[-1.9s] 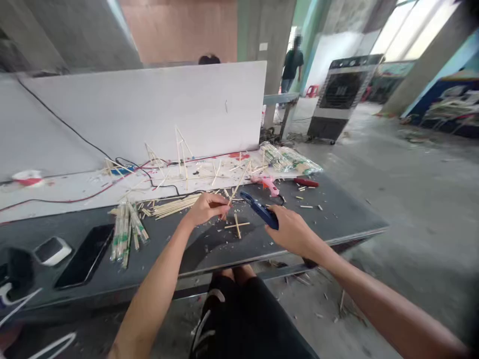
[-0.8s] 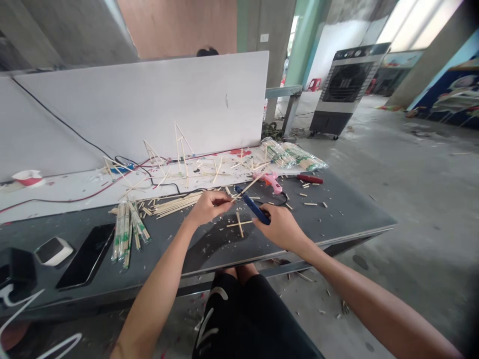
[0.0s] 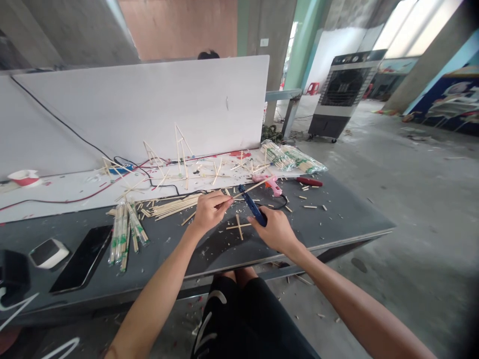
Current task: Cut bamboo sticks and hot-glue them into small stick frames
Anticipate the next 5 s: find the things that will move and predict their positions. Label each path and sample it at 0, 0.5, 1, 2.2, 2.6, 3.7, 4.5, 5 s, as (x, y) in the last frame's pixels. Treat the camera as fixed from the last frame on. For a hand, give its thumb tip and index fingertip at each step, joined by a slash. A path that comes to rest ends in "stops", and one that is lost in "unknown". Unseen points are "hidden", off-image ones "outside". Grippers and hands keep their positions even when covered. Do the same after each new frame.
blue cutting pliers: (253, 205) (248, 203) (248, 200) (235, 178) (234, 181) (234, 183) (251, 170) (303, 150)
bamboo stick: (246, 190) (242, 190) (226, 191) (219, 169) (222, 171) (222, 173) (219, 173) hidden
left hand: (233, 200)/(235, 203) (231, 198)/(231, 202) (228, 192)/(227, 200) (219, 172)/(220, 175) (221, 174)/(221, 177) (222, 176)/(222, 180) (218, 175)/(221, 177) (243, 189)/(242, 189)
right hand: (251, 216)/(259, 223) (247, 217)/(253, 222) (246, 213)/(249, 215) (233, 191)/(236, 193) (234, 193)/(234, 194) (235, 195)/(236, 196) (244, 182)/(245, 183) (287, 157)/(287, 159)

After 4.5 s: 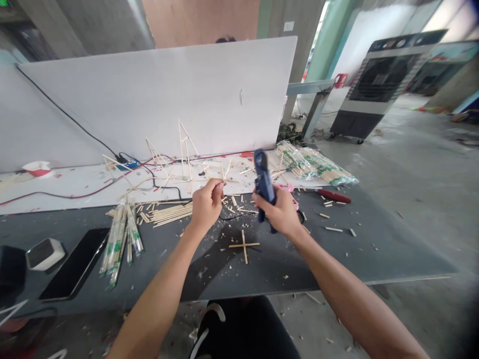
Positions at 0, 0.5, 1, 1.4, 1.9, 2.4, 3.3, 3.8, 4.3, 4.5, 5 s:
blue cutting pliers: (263, 182) (335, 162) (321, 163) (313, 163) (296, 165) (298, 166) (270, 183) (290, 180) (289, 182) (268, 191) (256, 190)
bamboo stick: (224, 183) hidden hidden hidden hidden (198, 199) (222, 208) (229, 202) hidden hidden hidden
bamboo stick: hidden hidden hidden hidden hidden hidden (250, 196) (254, 197) (257, 195) (242, 204) (240, 202)
long bamboo stick: hidden hidden hidden hidden hidden hidden hidden hidden (195, 211) (197, 212) (210, 225)
left hand: (222, 186)/(226, 188) (252, 199)/(251, 198) (234, 199)/(232, 203) (249, 197)/(244, 200) (201, 230)/(200, 234) (200, 197)/(204, 200) (221, 211)/(219, 218) (236, 205)/(223, 214) (180, 216)/(178, 219) (181, 216)/(180, 221) (175, 215)/(179, 215)
right hand: (253, 197)/(255, 197) (312, 169)/(311, 171) (305, 172)/(303, 172) (298, 175)/(297, 176) (285, 180)/(285, 180) (285, 180)/(285, 180) (256, 197)/(258, 195) (267, 189)/(271, 183) (269, 187)/(274, 183) (251, 199)/(255, 193) (245, 202)/(248, 197)

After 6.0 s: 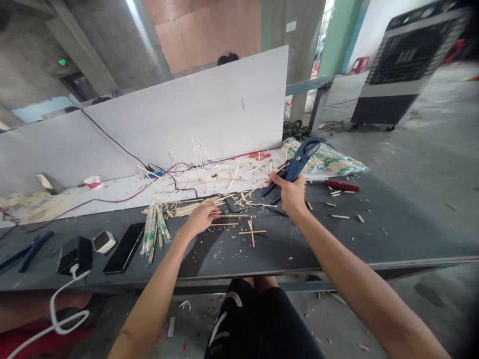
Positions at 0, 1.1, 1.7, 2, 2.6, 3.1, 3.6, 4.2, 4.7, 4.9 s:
blue cutting pliers: (294, 168) (289, 162) (259, 158) (263, 158) (266, 157) (257, 162) (261, 161) (261, 162) (260, 162) (256, 163)
bamboo stick: hidden (244, 204) (240, 199) (244, 198) (245, 198) (245, 197) (246, 195) (245, 195) (243, 194) (233, 188)
bamboo stick: (266, 182) (259, 195) (244, 181) (247, 179) (248, 176) (245, 174) (245, 173) (245, 173) (242, 171) (234, 167)
long bamboo stick: (228, 215) (191, 211) stops
left hand: (216, 213)/(217, 216) (256, 192)/(262, 198) (249, 188)/(250, 192) (250, 188)/(254, 194) (249, 187)/(251, 195) (248, 187)/(253, 192) (248, 187)/(252, 192) (249, 189)/(252, 192) (247, 189)/(249, 196) (239, 185)/(240, 192)
right hand: (270, 173)/(279, 172) (267, 167)/(275, 166) (243, 173)/(248, 165) (245, 173)/(250, 166) (247, 174)/(252, 165) (243, 180)/(247, 171) (243, 179)/(249, 168) (245, 179)/(250, 168) (247, 176)/(251, 169) (250, 178)/(254, 177)

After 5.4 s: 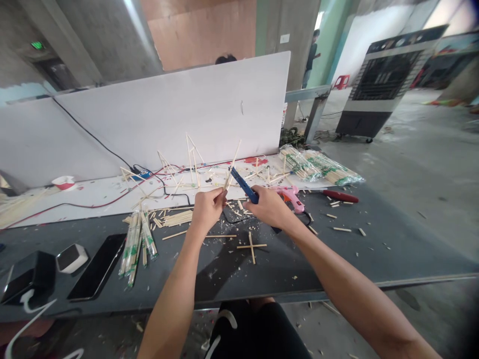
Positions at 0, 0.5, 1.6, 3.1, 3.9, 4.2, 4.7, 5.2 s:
blue cutting pliers: (246, 187) (239, 192) (245, 206) (323, 251) (315, 246) (361, 294) stops
bamboo stick: (225, 187) (224, 193) hidden (231, 203) (232, 255) (253, 264) (241, 234) (243, 231)
bamboo stick: (232, 168) (234, 176) (231, 203) (234, 203) (235, 255) (257, 264) (250, 231) (251, 229)
left hand: (228, 192)/(227, 203) (223, 195)/(225, 205) (222, 212)/(227, 218) (239, 202)/(237, 199) (242, 260)/(238, 249) (264, 272)/(260, 260) (247, 237)/(249, 236) (246, 235)/(247, 236)
right hand: (248, 202)/(248, 200) (243, 206)/(247, 206) (250, 220)/(255, 218) (317, 259)/(327, 241) (309, 253)/(316, 231) (281, 263)/(272, 247) (254, 231)/(250, 231) (254, 227)/(251, 228)

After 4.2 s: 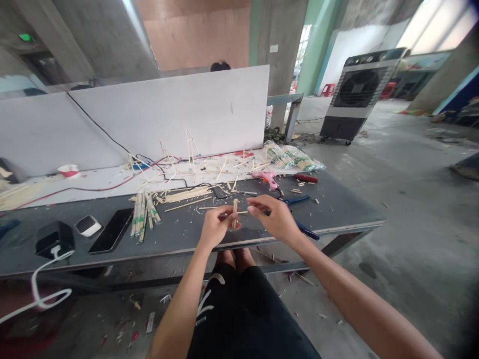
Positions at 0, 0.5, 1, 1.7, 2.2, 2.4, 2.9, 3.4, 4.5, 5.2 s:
blue cutting pliers: (296, 214) (296, 214) (296, 214) (296, 214) (296, 214) (296, 214) (296, 214) (286, 212) (243, 147) (228, 159)
bamboo stick: (234, 212) (228, 198) (229, 198) (229, 198) (229, 199) (229, 199) (229, 198) (242, 219) (203, 154) (213, 169)
bamboo stick: (237, 212) (234, 195) (235, 195) (235, 195) (235, 195) (235, 195) (236, 203) (243, 218) (210, 154) (216, 167)
left hand: (240, 213)/(240, 212) (231, 199)/(233, 201) (231, 200)/(233, 202) (232, 200)/(233, 201) (231, 201)/(233, 202) (232, 201)/(233, 203) (237, 204)/(238, 203) (247, 225)/(249, 219) (211, 151)/(212, 157) (228, 166)/(226, 169)
right hand: (252, 208)/(248, 203) (236, 195)/(233, 196) (237, 193)/(235, 195) (238, 192)/(235, 193) (239, 193)/(235, 194) (238, 193)/(235, 194) (235, 202)/(235, 202) (289, 221)/(287, 197) (247, 160)/(249, 155) (231, 172)/(235, 172)

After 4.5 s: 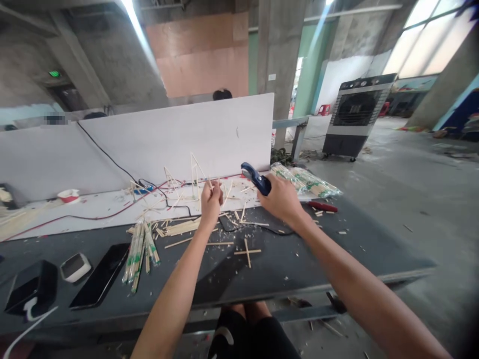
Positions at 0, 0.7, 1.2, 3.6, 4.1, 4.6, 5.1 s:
blue cutting pliers: (257, 179) (239, 192) (272, 176) (237, 199) (250, 189) (241, 195) (238, 198)
bamboo stick: (211, 186) (221, 200) (217, 198) hidden (221, 200) (221, 199) (223, 196)
bamboo stick: (219, 186) (225, 198) (221, 197) hidden (222, 199) (226, 197) (227, 198)
left hand: (221, 184)/(221, 188) (238, 197)/(235, 200) (226, 197)/(225, 198) unknown
right hand: (260, 192)/(262, 185) (241, 203)/(246, 204) (269, 185)/(273, 184) (247, 209)/(249, 207) (248, 197)/(251, 196) (247, 204)/(246, 198) (245, 208)/(246, 203)

